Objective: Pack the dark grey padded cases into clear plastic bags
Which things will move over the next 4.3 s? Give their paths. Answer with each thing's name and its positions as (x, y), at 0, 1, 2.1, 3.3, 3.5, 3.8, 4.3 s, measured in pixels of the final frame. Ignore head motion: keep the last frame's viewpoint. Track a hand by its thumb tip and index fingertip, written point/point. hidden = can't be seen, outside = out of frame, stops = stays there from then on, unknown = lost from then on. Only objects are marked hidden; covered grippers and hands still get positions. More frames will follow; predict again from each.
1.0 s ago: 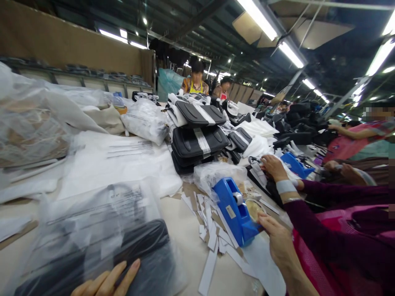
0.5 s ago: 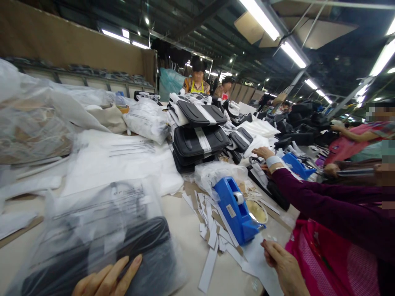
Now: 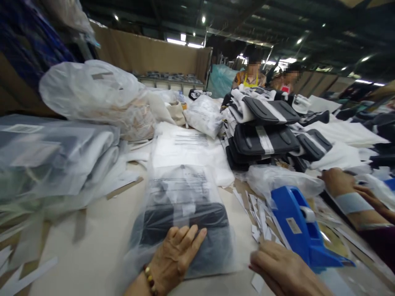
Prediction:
left hand: (188, 245)/(206, 233) (192, 244)/(203, 228) (140, 251)/(150, 240) (119, 249)/(135, 246) (128, 244)/(138, 251) (128, 242)/(140, 244) (125, 239)/(140, 235)

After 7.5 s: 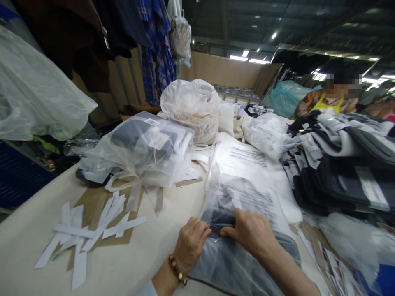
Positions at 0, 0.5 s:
left hand: (208, 228)/(207, 236) (206, 215)/(198, 211)
right hand: (225, 227)/(234, 224) (275, 262)/(269, 242)

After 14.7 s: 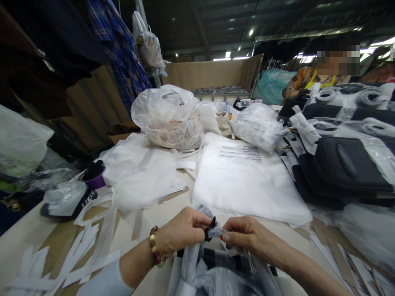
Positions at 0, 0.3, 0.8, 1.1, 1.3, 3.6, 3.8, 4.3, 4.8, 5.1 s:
dark grey padded case with wrapped handles: (222, 271) (224, 279) (225, 283) (227, 282) (229, 281) (254, 295) (254, 295) (254, 295) outside outside
left hand: (208, 241)/(224, 236) (210, 249)/(221, 240) (207, 244)/(213, 233) (217, 244)/(223, 237) (216, 245)/(225, 239) outside/(289, 252) unknown
right hand: (222, 240)/(227, 246) (223, 240)/(226, 246) (223, 239)/(226, 247) (225, 242)/(229, 250) (229, 225)/(226, 238) unknown

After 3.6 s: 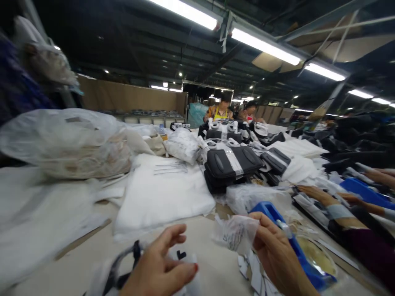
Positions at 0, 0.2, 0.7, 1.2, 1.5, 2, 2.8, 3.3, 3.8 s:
dark grey padded case with wrapped handles: (145, 278) (145, 278) (145, 278) outside outside outside outside (162, 287) (159, 292)
small clear printed plastic pouch: (236, 233) (206, 271) outside (181, 286) (185, 289) hidden hidden hidden hidden
left hand: (189, 268)/(182, 232) (198, 275)/(192, 260) outside/(124, 287) outside outside/(129, 289) outside (146, 254)/(152, 249) (142, 256)/(153, 255) (143, 264)/(152, 257)
right hand: (247, 222)/(247, 226) (221, 256)/(216, 251) (159, 279)/(167, 266) (190, 266)/(195, 261) (191, 270)/(196, 272) outside (180, 239)/(175, 240) (158, 255)/(152, 260) (176, 247)/(178, 259)

